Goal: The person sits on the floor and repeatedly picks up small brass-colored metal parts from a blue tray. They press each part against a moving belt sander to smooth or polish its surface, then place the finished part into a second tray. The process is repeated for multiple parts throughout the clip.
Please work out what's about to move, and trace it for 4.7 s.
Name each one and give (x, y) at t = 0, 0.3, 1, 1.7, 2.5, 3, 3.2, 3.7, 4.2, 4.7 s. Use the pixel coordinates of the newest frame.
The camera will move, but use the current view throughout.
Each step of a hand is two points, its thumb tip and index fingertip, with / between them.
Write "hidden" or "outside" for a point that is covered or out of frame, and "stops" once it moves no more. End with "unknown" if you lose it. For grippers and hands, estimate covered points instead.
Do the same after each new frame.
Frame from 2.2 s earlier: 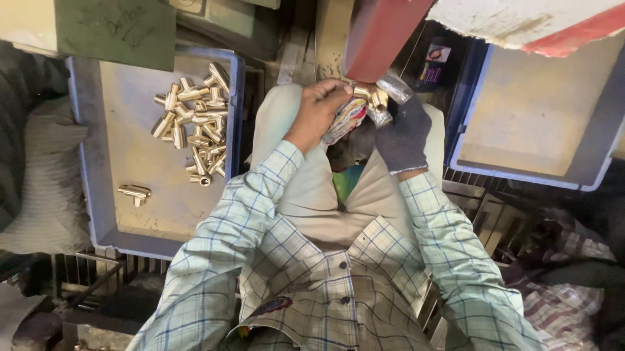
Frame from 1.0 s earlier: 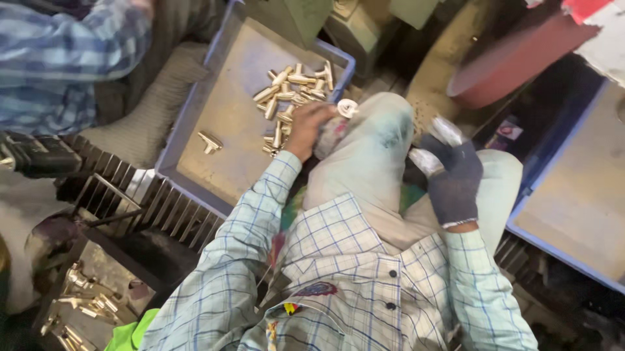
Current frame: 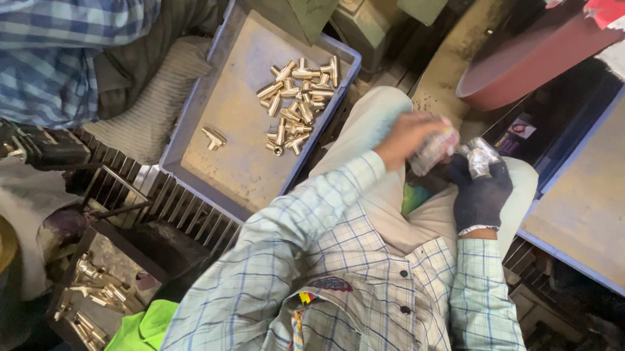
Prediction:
multicolored cloth rag: (434, 148) (308, 65) (301, 94) (416, 141) (443, 138) (441, 139) (440, 142) (436, 147) stops
brass tee fitting: hidden hidden hidden (457, 144) (460, 160) (464, 157) (464, 157) (466, 156) (465, 162) (463, 161)
left hand: (443, 126)/(448, 126) (317, 69)/(310, 67) (308, 97)/(298, 99) (431, 132)/(433, 121) (450, 158)/(453, 128) (446, 153)/(454, 129) (451, 146)/(454, 132) (452, 140)/(448, 138) stops
right hand: (458, 164)/(473, 144) (462, 157)/(462, 143) (458, 152)/(461, 141) (451, 167)/(483, 132) (458, 176)/(478, 155) (459, 173)/(478, 153) (458, 172)/(477, 152) (464, 171)/(474, 156) (460, 171)/(483, 155) (458, 174)/(480, 154)

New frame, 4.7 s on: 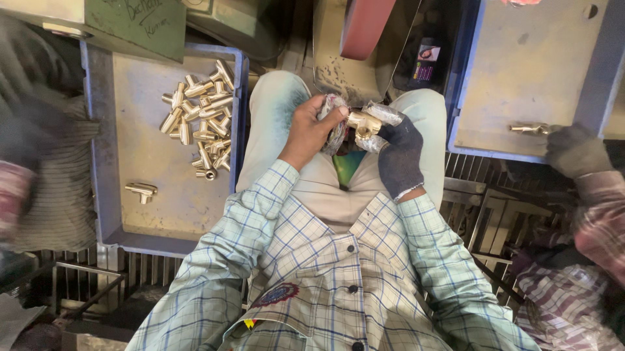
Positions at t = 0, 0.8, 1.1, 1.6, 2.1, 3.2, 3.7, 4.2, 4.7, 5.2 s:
multicolored cloth rag: (334, 121) (336, 115) (333, 119) (332, 109) (333, 99) (323, 122) (321, 148) (334, 105) (335, 99) (332, 112)
brass tee fitting: (363, 123) (361, 121) (362, 122) (367, 101) (359, 72) (354, 97) (359, 135) (362, 81) (353, 73) (357, 84)
left hand: (345, 111)/(342, 109) (349, 122)/(342, 103) (345, 117)/(343, 103) (347, 107)/(344, 99) (339, 78)/(336, 76) (331, 110)/(328, 98) (329, 133)/(328, 121) (343, 87)/(339, 81) (339, 74)/(340, 76) (336, 83)/(339, 83)
right hand: (365, 137)/(374, 110) (362, 137)/(372, 109) (360, 136)/(374, 107) (371, 113)/(384, 88) (366, 84)/(373, 61) (372, 110)/(373, 88) (366, 148)/(378, 121) (364, 96)/(377, 69) (371, 73)/(375, 51) (375, 73)/(371, 61)

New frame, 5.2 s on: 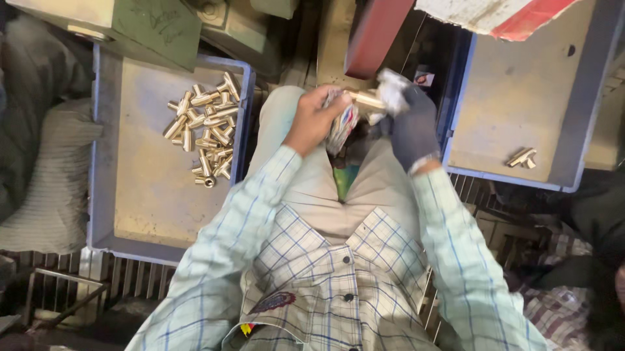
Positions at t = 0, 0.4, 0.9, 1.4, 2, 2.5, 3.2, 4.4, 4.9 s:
multicolored cloth rag: (342, 125) (335, 159) (332, 171) (332, 160) (285, 151) (235, 149) (293, 113) (343, 163) (348, 138)
brass tee fitting: (367, 99) (374, 141) (385, 154) (370, 150) (284, 121) hidden hidden hidden hidden
brass tee fitting: (521, 157) (521, 157) (521, 157) (521, 157) (521, 157) (521, 157) (490, 136) (375, 142) (370, 117)
left hand: (347, 98)/(349, 98) (345, 147)/(345, 127) (337, 155)/(339, 145) (332, 148)/(332, 119) (277, 135)/(275, 130) (217, 127)/(231, 118) (274, 90)/(296, 93) (336, 137)/(354, 138) (353, 112)/(356, 114)
right hand: (385, 90)/(381, 80) (381, 158)/(407, 108) (369, 162)/(373, 143) (367, 145)/(378, 118) (380, 150)/(375, 115) (526, 142)/(538, 134) (481, 139)/(497, 131) (372, 156)/(382, 121) (377, 125)/(388, 102)

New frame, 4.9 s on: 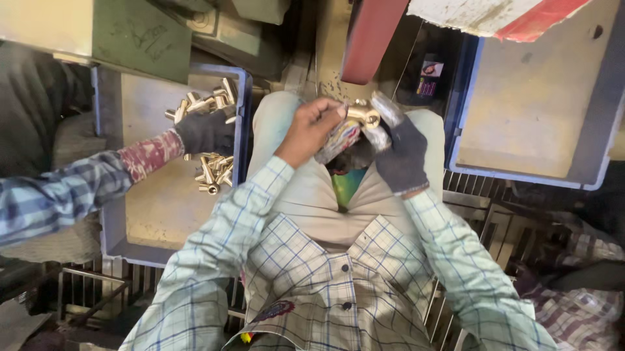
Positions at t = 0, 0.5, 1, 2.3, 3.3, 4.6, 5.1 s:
multicolored cloth rag: (339, 139) (338, 113) (336, 111) (339, 119) (337, 114) (332, 177) (304, 150)
brass tee fitting: (362, 115) (356, 90) (355, 98) (358, 96) (354, 94) (386, 156) (397, 150)
left hand: (343, 111)/(347, 113) (338, 86)/(342, 89) (336, 83)/(341, 87) (338, 91)/(345, 98) (338, 85)/(344, 90) (326, 158)/(333, 145) (287, 128)/(303, 123)
right hand: (368, 126)/(378, 101) (362, 96)/(367, 82) (369, 84)/(366, 87) (367, 108)/(373, 81) (368, 87)/(373, 68) (372, 166)/(390, 135) (370, 165)/(379, 126)

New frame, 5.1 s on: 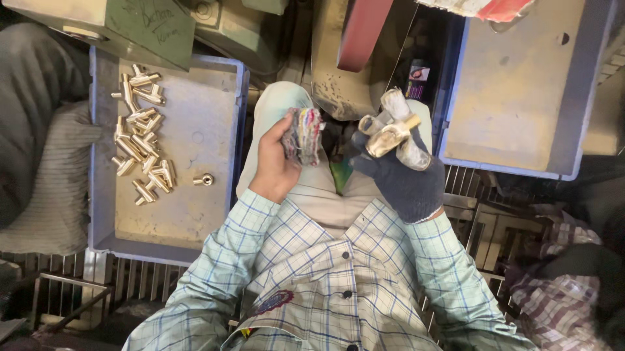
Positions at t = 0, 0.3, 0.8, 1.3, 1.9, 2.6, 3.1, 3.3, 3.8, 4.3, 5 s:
multicolored cloth rag: (304, 137) (331, 131) (330, 119) (333, 99) (332, 105) (320, 129) (332, 118) (330, 103) (330, 104) (330, 110) (232, 116)
brass tee fitting: (393, 136) (367, 155) (365, 124) (356, 79) (350, 83) (361, 123) (362, 105) (355, 85) (349, 82) (354, 87) (244, 93)
left hand: (287, 115)/(303, 110) (339, 136)/(341, 113) (344, 121)/(339, 108) (339, 84)/(336, 74) (335, 81)/(339, 82) (334, 129)/(330, 106) (342, 109)/(341, 93) (338, 87)/(336, 79) (335, 81)/(337, 79) (336, 84)/(337, 81) (231, 100)/(227, 96)
right hand: (369, 144)/(377, 109) (356, 169)/(370, 114) (367, 137)/(380, 105) (364, 84)/(369, 64) (367, 76)/(367, 61) (358, 136)/(382, 95) (364, 115)/(378, 91) (363, 91)/(372, 70) (366, 80)/(371, 54) (369, 66)/(357, 79) (433, 118)/(458, 93)

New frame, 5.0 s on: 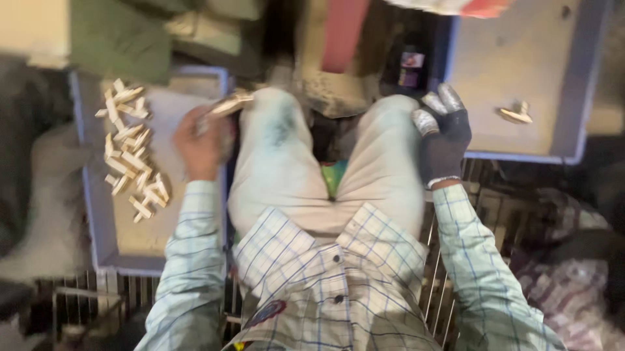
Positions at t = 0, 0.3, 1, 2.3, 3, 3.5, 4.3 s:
multicolored cloth rag: (217, 132) (214, 158) (273, 98) (307, 144) (319, 149) (319, 117) (318, 115)
brass tee fitting: (229, 105) (198, 134) (203, 117) stops
brass tee fitting: (516, 113) (516, 113) (497, 105) (364, 136) (341, 124) (335, 91) (336, 92)
left hand: (214, 116)/(210, 111) (198, 141)/(207, 132) (260, 77)/(266, 77) (287, 122)/(306, 116) (322, 121)/(326, 119) (316, 89)/(323, 92) (313, 87)/(319, 90)
right hand: (420, 116)/(443, 89) (494, 141)/(513, 126) (479, 103)/(512, 98) (364, 144)/(353, 125) (342, 137)/(351, 109) (342, 97)/(345, 81) (348, 79)/(342, 82)

